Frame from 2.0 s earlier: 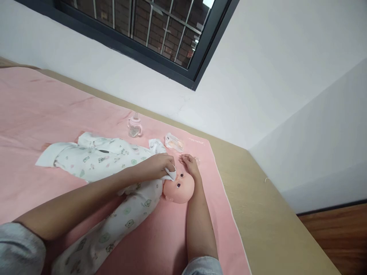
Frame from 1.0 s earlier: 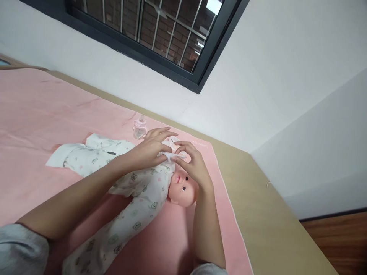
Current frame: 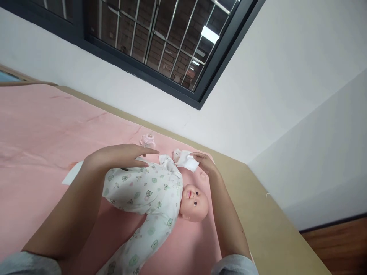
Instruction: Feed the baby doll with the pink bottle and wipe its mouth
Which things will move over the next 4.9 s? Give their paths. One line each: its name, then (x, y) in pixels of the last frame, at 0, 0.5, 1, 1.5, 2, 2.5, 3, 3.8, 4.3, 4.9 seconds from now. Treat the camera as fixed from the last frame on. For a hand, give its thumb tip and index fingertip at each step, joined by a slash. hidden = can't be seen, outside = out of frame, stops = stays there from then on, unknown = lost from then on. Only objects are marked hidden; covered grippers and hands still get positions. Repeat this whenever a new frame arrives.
white wipe: (188, 161) (182, 152) (183, 156) stops
pink baby bottle: (147, 142) (147, 142) (147, 142) (147, 142) (147, 142) (150, 143) (170, 144) (186, 163) (203, 163) (215, 175)
clear bottle cap: (203, 176) (203, 176) (203, 176) (203, 176) (203, 176) (204, 177) (215, 165) (202, 160) (220, 160) (223, 170)
left hand: (146, 164)/(157, 152) (142, 162)/(151, 148) (142, 161)/(150, 146) (149, 144)/(144, 133) unknown
right hand: (193, 157)/(191, 155) (188, 151)/(187, 147) (193, 158)/(193, 155) (211, 166)/(210, 165) (202, 176)/(210, 172) (202, 178)/(209, 172) (210, 164)/(214, 157) (188, 169)/(201, 150) (204, 165)/(221, 151) (214, 172)/(224, 165)

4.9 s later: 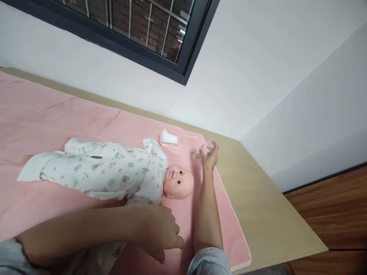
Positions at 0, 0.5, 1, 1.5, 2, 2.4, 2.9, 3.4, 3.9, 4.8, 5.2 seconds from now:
left hand: (161, 252)/(174, 244) (163, 251)/(169, 235) (163, 245)/(168, 230) (161, 250)/(168, 235) (161, 251)/(167, 235) (161, 250)/(167, 235) (161, 249)/(167, 234) (162, 248)/(166, 233) (161, 248)/(166, 233) (153, 260)/(162, 245) (154, 262)/(162, 244)
right hand: (202, 149)/(212, 141) (201, 152)/(210, 144) (201, 152)/(210, 144) (201, 151)/(209, 144) (201, 152)/(209, 144) (200, 153)/(210, 143) (197, 154)/(215, 149) (198, 155)/(213, 151) (203, 153)/(215, 149) (188, 160)/(182, 156) (188, 160)/(182, 157)

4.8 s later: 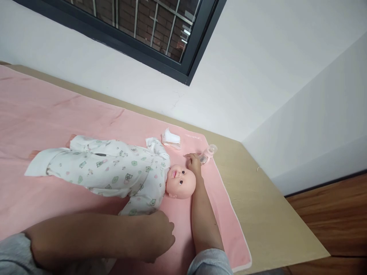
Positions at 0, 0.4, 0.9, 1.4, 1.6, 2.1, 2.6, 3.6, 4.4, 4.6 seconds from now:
pink baby bottle: (207, 155) (207, 155) (207, 155) (207, 155) (207, 155) (207, 155) (207, 155) (208, 154) (212, 147) (195, 142)
clear bottle cap: (213, 150) (213, 150) (213, 150) (213, 150) (213, 150) (213, 150) (213, 150) (213, 150) (226, 142) (212, 135)
left hand: (154, 258)/(163, 243) (155, 260)/(163, 243) (154, 258)/(161, 244) (154, 258)/(161, 244) (154, 258)/(163, 243) (154, 257)/(161, 245) (154, 258)/(161, 244) (157, 255)/(164, 242) (180, 174)/(189, 167) (176, 159)/(184, 145)
right hand: (190, 160)/(184, 156) (190, 161)/(184, 157) (189, 160)/(184, 154) (189, 161)/(184, 154) (189, 161)/(183, 157) (189, 160)/(184, 156) (189, 160)/(184, 156) (210, 154)/(217, 148) (214, 146)/(217, 140) (198, 143)/(203, 133)

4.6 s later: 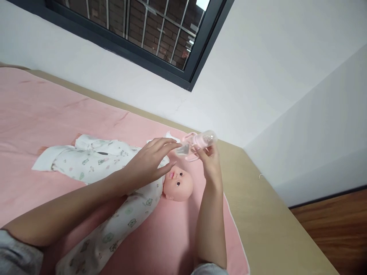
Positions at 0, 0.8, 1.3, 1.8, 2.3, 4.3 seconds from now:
pink baby bottle: (193, 144) (164, 151) (161, 153) (149, 135) (140, 126) (134, 129)
clear bottle cap: (210, 138) (177, 147) (178, 149) (213, 151) (204, 164) (204, 166)
left hand: (173, 159)/(181, 146) (159, 156)/(168, 142) (157, 157)/(168, 146) (151, 143)/(153, 125) (146, 132)/(140, 119) (141, 121)/(137, 115)
right hand: (196, 145)/(201, 136) (169, 151)/(177, 137) (170, 151)/(176, 140) (209, 152)/(215, 145) (200, 165)/(208, 159) (193, 164)/(188, 162)

